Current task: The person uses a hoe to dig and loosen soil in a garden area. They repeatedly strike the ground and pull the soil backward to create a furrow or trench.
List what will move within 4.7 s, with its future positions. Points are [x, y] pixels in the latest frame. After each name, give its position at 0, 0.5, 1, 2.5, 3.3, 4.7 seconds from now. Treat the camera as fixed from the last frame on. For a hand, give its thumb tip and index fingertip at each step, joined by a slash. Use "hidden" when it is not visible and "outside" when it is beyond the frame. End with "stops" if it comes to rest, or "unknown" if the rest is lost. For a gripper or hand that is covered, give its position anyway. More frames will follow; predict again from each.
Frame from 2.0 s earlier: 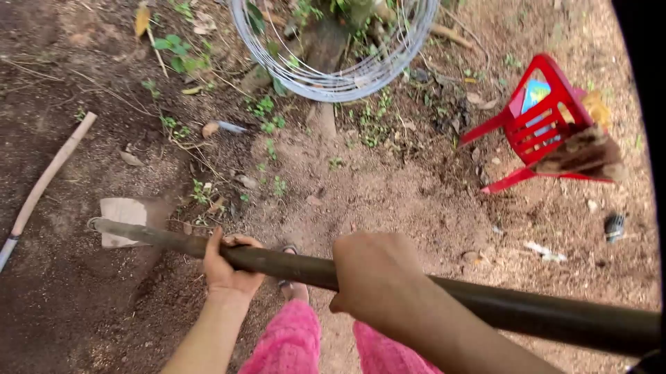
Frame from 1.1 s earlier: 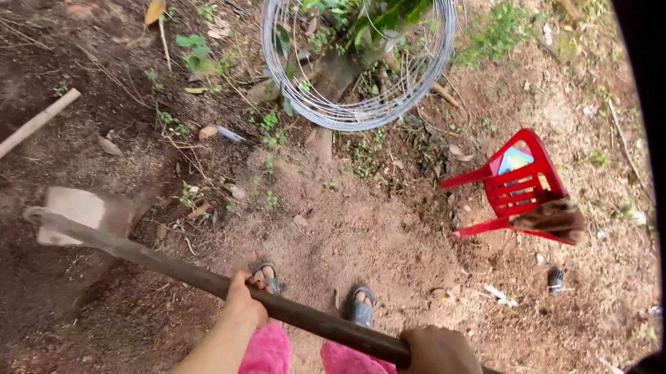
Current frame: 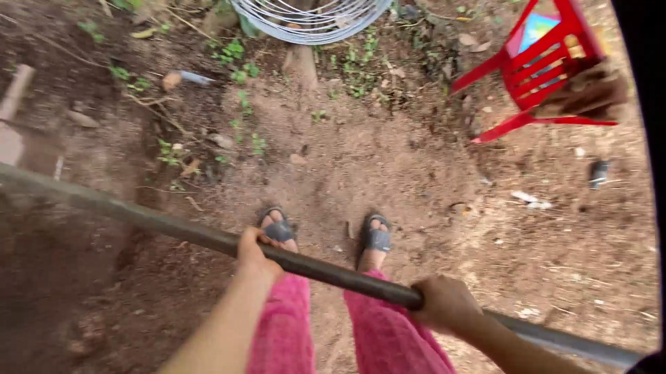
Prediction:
long-handled hoe: [245, 248] [255, 241] [202, 254] [230, 246] [250, 239] [251, 195]
left hand: [265, 232]/[261, 241] [242, 216]/[234, 221] [174, 217]/[167, 227] [277, 236]/[271, 244] [285, 226]/[278, 219] [227, 167]/[222, 176]
right hand: [402, 310]/[411, 311] [390, 290]/[389, 300] [351, 298]/[351, 302] [415, 329]/[421, 326] [414, 304]/[434, 306] [365, 252]/[374, 241]

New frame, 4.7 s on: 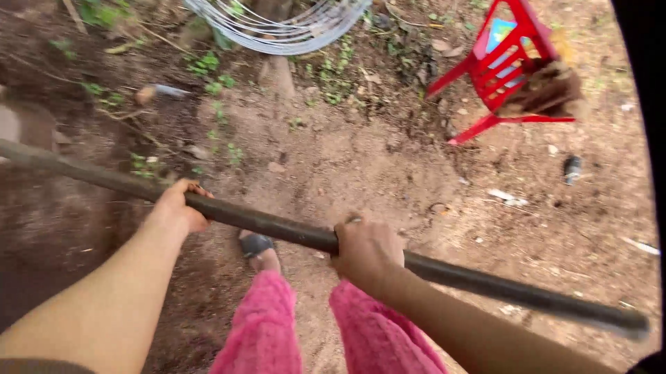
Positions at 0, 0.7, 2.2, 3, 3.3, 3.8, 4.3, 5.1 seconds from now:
long-handled hoe: [219, 210] [191, 201] [209, 256] [258, 261] [211, 217] [265, 244] [208, 220] [216, 227]
left hand: [198, 183]/[192, 192] [156, 163]/[150, 171] [253, 242]/[244, 253] [293, 251]/[290, 255] [181, 186]/[176, 191] [306, 240]/[302, 248] [184, 192]/[176, 197] [187, 195]/[182, 201]
right hand: [332, 260]/[342, 249] [319, 239]/[320, 239] [379, 323]/[384, 322] [428, 315]/[435, 321] [335, 265]/[339, 258] [428, 331]/[443, 327] [329, 260]/[324, 259] [334, 269]/[326, 270]

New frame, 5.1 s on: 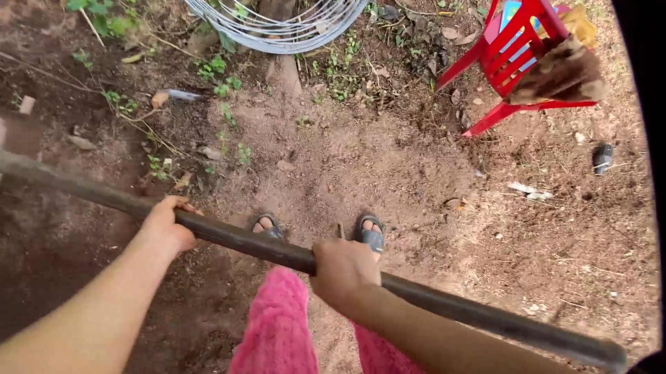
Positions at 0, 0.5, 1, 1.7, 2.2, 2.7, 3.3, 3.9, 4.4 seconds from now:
long-handled hoe: [208, 230] [243, 265] [239, 273] [167, 282] [226, 306] [170, 290] [172, 297] [153, 294] [123, 319]
left hand: [184, 199]/[178, 205] [278, 251]/[272, 256] [230, 248]/[222, 252] [140, 252]/[128, 260] [255, 277]/[256, 290] [166, 261]/[155, 272] [149, 272]/[144, 281] [195, 266]/[189, 277] [176, 283]/[178, 291]
right hand: [323, 269]/[316, 270] [400, 314]/[417, 316] [350, 317]/[333, 308] [288, 305]/[289, 303] [410, 321]/[419, 322] [290, 318]/[291, 306] [302, 298]/[302, 293] [306, 327]/[303, 327] [246, 350]/[256, 334]

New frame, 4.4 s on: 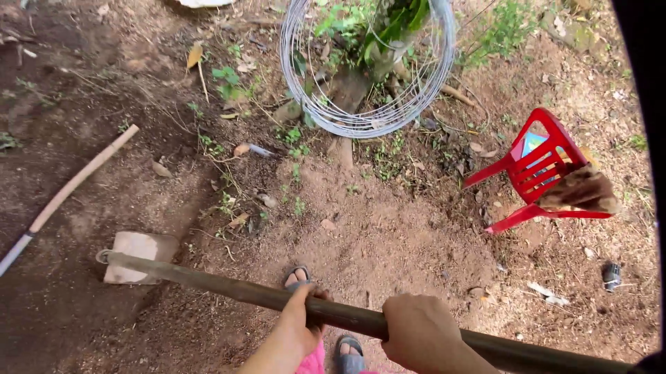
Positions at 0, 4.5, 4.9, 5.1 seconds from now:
long-handled hoe: [281, 300] outside outside outside
left hand: [314, 284]/[314, 291] outside outside outside
right hand: [390, 339]/[395, 330] outside outside outside

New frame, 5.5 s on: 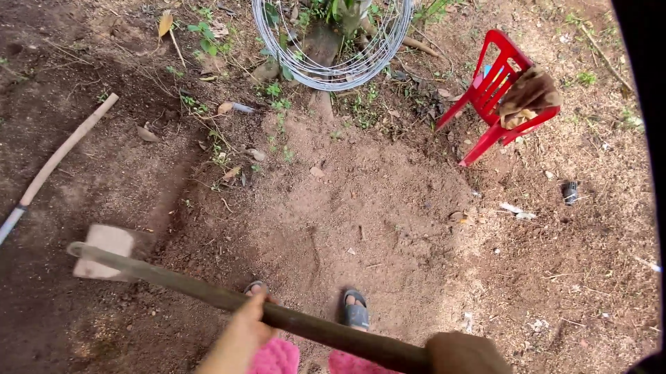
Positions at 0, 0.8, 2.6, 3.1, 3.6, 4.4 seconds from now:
long-handled hoe: [245, 305] [261, 324] outside outside outside outside
left hand: [262, 283]/[262, 294] [288, 304]/[295, 307] unknown
right hand: [422, 369]/[423, 372] [399, 341]/[389, 332] outside outside outside outside

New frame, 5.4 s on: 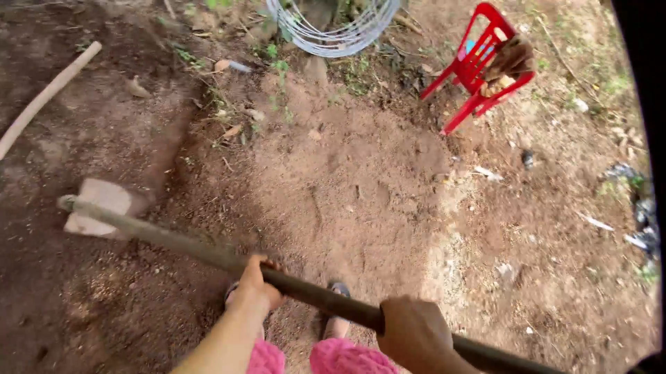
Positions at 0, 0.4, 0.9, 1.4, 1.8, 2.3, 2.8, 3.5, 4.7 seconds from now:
long-handled hoe: [255, 271] [224, 290] [283, 320] [254, 312] [275, 305] [241, 287] [293, 310] [259, 273] [319, 297]
left hand: [267, 257]/[268, 263] [211, 264]/[205, 273] [301, 303]/[295, 310] [233, 285]/[229, 292] [287, 289]/[280, 295] [212, 263]/[212, 268] [313, 298]/[312, 306] [248, 251]/[247, 259] [343, 286]/[341, 291]
right hand: [386, 328]/[385, 323] [339, 322]/[344, 316] [423, 373]/[428, 370] [363, 346]/[361, 341] [420, 359]/[412, 355] [357, 310]/[361, 312] [445, 369]/[445, 364] [384, 324]/[378, 322] [474, 361]/[469, 354]

